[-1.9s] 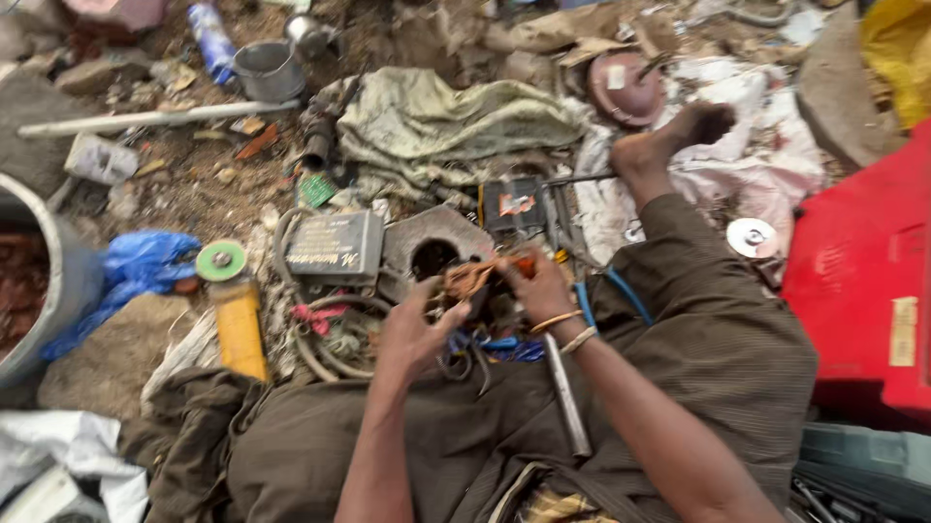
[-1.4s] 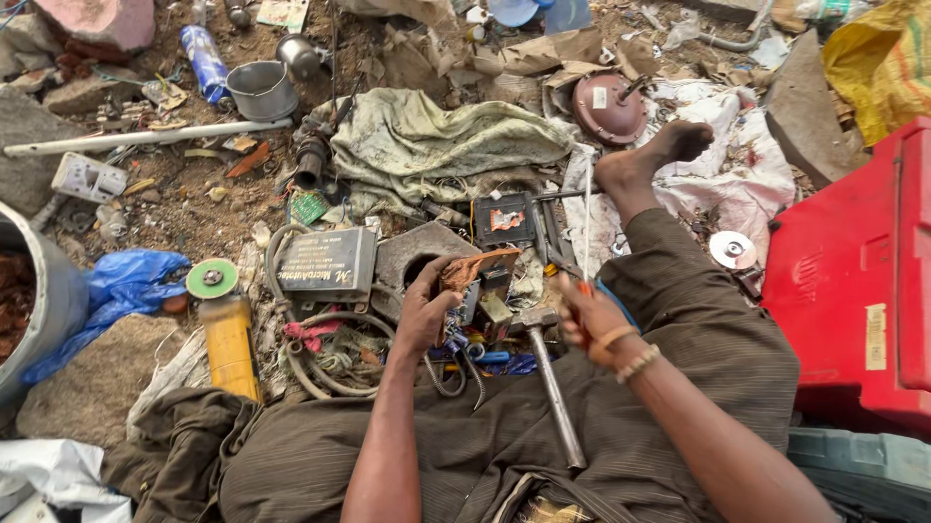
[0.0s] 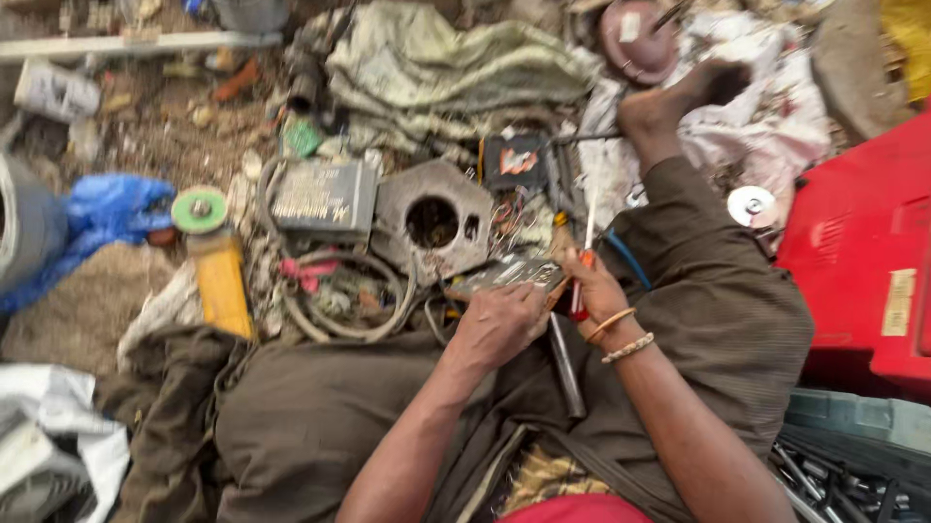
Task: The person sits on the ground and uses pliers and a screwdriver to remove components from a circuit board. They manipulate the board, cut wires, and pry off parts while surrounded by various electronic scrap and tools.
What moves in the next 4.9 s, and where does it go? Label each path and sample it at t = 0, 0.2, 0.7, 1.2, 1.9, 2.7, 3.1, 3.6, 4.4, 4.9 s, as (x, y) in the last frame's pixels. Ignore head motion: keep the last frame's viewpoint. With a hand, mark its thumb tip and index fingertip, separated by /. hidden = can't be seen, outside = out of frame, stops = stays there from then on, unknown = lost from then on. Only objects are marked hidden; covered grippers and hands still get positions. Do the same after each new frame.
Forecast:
red-handled long screwdriver: (588, 250) (591, 256) (636, 211) (553, 231) (544, 220) (578, 220) (424, 257) (603, 249) (587, 221) (588, 215)
brown circuit board with dark grey panel: (509, 278) (524, 295) (505, 264) (468, 239) (469, 246) (498, 242) (437, 230) (454, 233) (445, 238) (428, 243)
black MicroAutotec box with cable: (323, 198) (323, 198) (323, 198) (323, 198) (323, 198) (319, 207) (301, 215) (312, 220) stops
left hand: (545, 314)/(534, 301) (517, 298)/(503, 296) (410, 234)/(444, 227) (464, 279)/(431, 220) (456, 238)/(439, 215) (383, 268)/(380, 237) (367, 274)/(349, 250) (449, 255)/(399, 224) (419, 251)/(392, 241) (403, 226)/(389, 215)
right hand: (569, 256)/(566, 252) (558, 287)/(566, 269) (572, 276)/(591, 234) (524, 255)/(526, 230) (505, 257)/(510, 251) (534, 243)/(551, 240) (480, 256)/(460, 238) (578, 253)/(606, 242) (551, 318)/(570, 275) (590, 260)/(598, 259)

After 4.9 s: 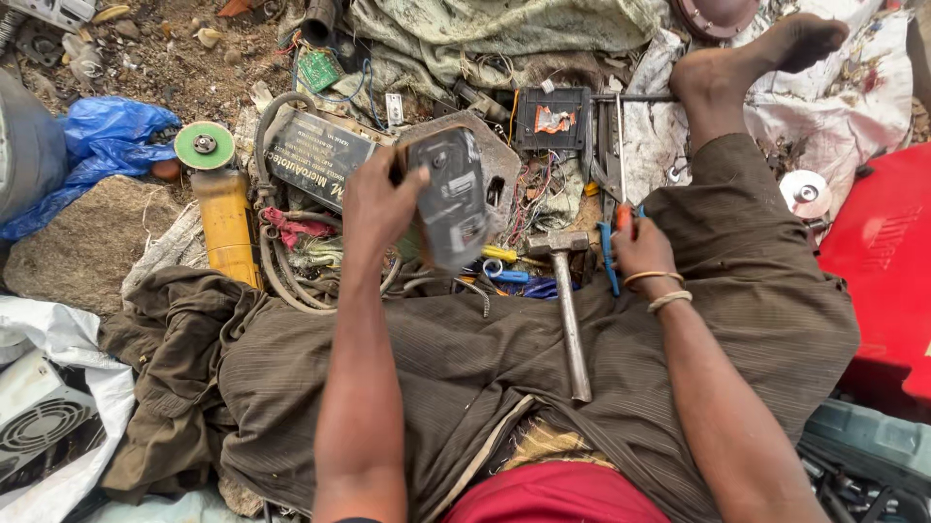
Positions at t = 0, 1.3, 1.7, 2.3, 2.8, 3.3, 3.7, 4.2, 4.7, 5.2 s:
red-handled long screwdriver: (623, 182) (588, 210) (584, 212) (589, 191) (580, 182) (582, 172) (591, 168) (585, 170) (584, 170) (562, 228)
brown circuit board with dark grey panel: (448, 198) (461, 194) (462, 195) (466, 191) (461, 195) (463, 190) (466, 193) (465, 195) (461, 188) (435, 232)
left hand: (423, 177)/(409, 162) (487, 195)/(473, 145) (490, 191)/(475, 149) (484, 184)/(440, 121) (472, 188)/(443, 143) (465, 180)/(437, 142) (466, 178)/(439, 139) (466, 178)/(436, 140) (461, 175)/(439, 138) (427, 213)/(394, 187)
right hand: (616, 230)/(625, 230) (632, 247)/(632, 216) (634, 251)/(632, 217) (664, 228)/(630, 194) (640, 198)/(646, 186) (628, 182)/(630, 167) (630, 179)/(632, 159) (645, 188)/(633, 156) (624, 185)/(619, 156) (618, 259)/(606, 220)

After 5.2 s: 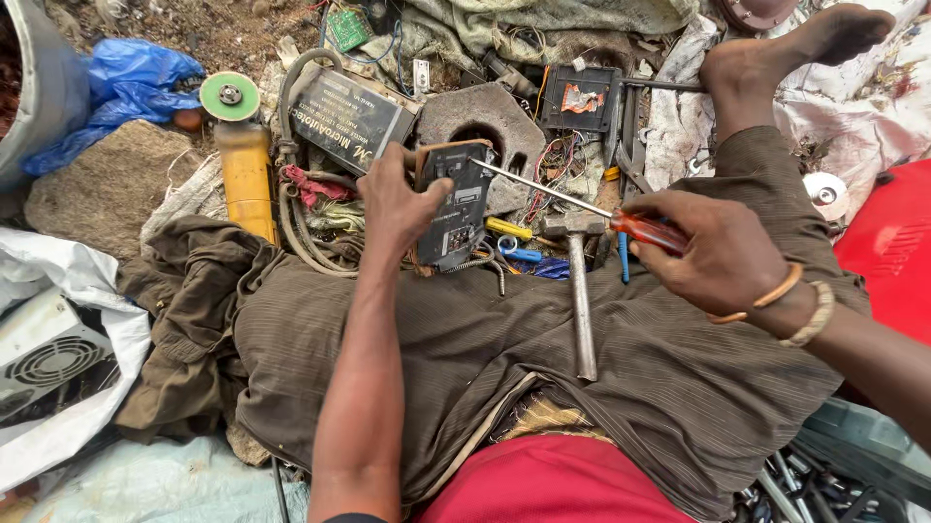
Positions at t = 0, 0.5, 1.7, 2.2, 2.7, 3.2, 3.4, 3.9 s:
red-handled long screwdriver: (585, 206) (569, 211) (576, 265) (568, 233) (585, 243) (597, 239) stops
brown circuit board with dark grey panel: (452, 203) (447, 224) (462, 250) (465, 248) (470, 243) stops
left hand: (446, 184)/(415, 155) (442, 183)/(439, 161) (444, 208)/(447, 209) (449, 213)/(454, 210) (451, 206)/(456, 205) (449, 200)/(456, 200) stops
right hand: (638, 241)/(629, 202) (615, 228)/(609, 218) (626, 273)/(613, 290) (641, 264)/(609, 229) (633, 278)/(626, 237) (650, 263)/(664, 222) (678, 241)/(680, 234) (664, 258)/(677, 239)

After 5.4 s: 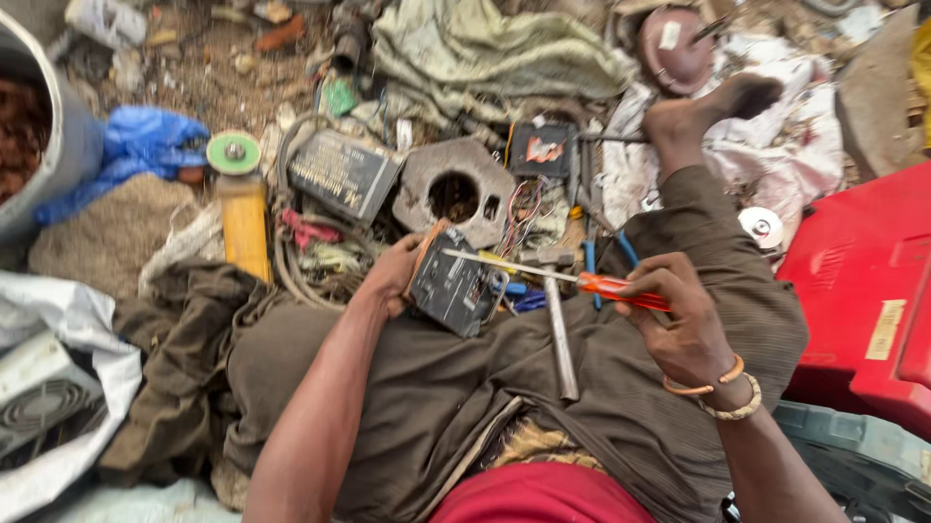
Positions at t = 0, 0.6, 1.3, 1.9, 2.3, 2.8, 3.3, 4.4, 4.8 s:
red-handled long screwdriver: (560, 276) (560, 266) (558, 266) (560, 273) (570, 256) (564, 276) (561, 271) (560, 267) (574, 265)
left hand: (429, 243)/(440, 239) (434, 239)/(439, 239) (446, 249)/(451, 247) (450, 248)/(453, 247) (446, 245)/(453, 244) (445, 247)/(451, 249) stops
right hand: (620, 287)/(631, 277) (609, 279)/(609, 266) (608, 296)/(593, 265) (592, 281)/(587, 266) (622, 273)/(631, 249) (622, 291)/(636, 275) (625, 284)/(636, 268) (626, 283)/(633, 266) (647, 292)/(650, 270)

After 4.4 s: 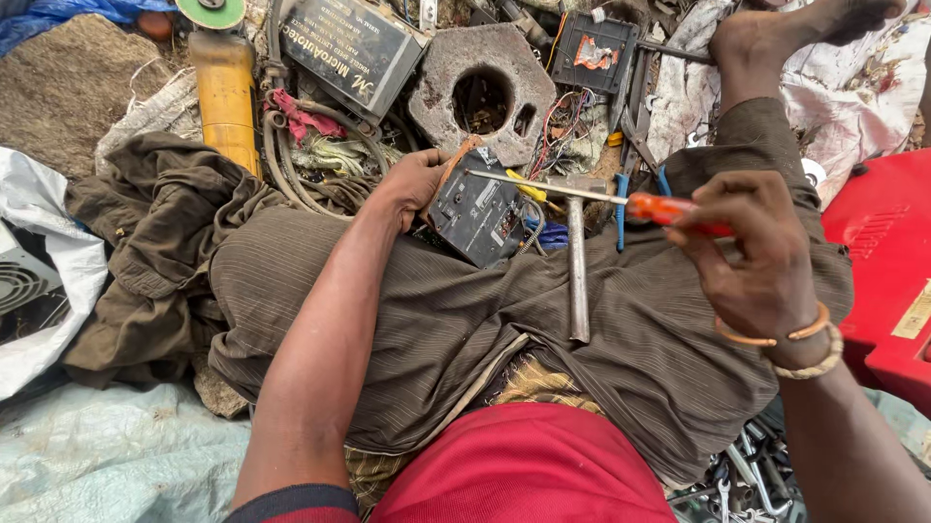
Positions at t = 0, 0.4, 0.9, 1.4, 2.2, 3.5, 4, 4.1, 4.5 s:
red-handled long screwdriver: (602, 198) (616, 197) (619, 248) (593, 216) (579, 223) (603, 232) (577, 228) (567, 226) (564, 237)
left hand: (460, 164)/(464, 169) (460, 161)/(462, 167) (447, 167)/(452, 166) (447, 170)/(454, 160) (445, 176)/(450, 171) (312, 201)/(306, 190) (159, 483)/(118, 464) (336, 266)/(322, 241) (453, 189)/(434, 171)
right hand: (678, 225)/(690, 207) (693, 238)/(706, 213) (607, 314)/(589, 283) (573, 310)/(555, 282) (563, 305)/(547, 282) (574, 308)/(568, 282) (561, 292)/(556, 279) (558, 290)/(554, 271) (557, 305)/(555, 286)

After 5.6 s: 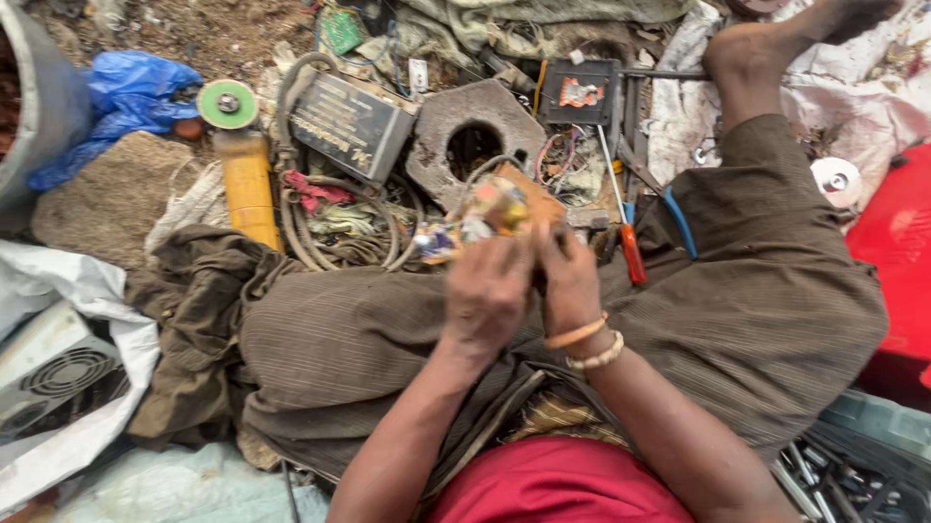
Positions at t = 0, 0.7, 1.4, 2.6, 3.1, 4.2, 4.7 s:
brown circuit board with dark grey panel: (495, 214) (458, 181) (443, 192) (466, 184) (458, 185) (452, 192) (447, 192)
metal-handled hammer: (589, 225) (589, 225) (571, 216) (571, 314) stops
blue-handled pliers: (653, 192) (653, 192) (653, 192) (653, 192) (641, 196) (595, 234) (566, 230)
left hand: (526, 249)/(523, 225) (451, 202)/(398, 159) (420, 211)/(354, 155) (484, 189)/(468, 141) (482, 187)/(474, 142) (480, 194)/(487, 197) (484, 193)/(486, 195)
right hand: (546, 233)/(532, 237) (576, 238)/(602, 210) (551, 263)/(586, 211) (545, 269)/(562, 242) (605, 224)/(645, 186) (592, 257)/(595, 200) (585, 254)/(577, 207)

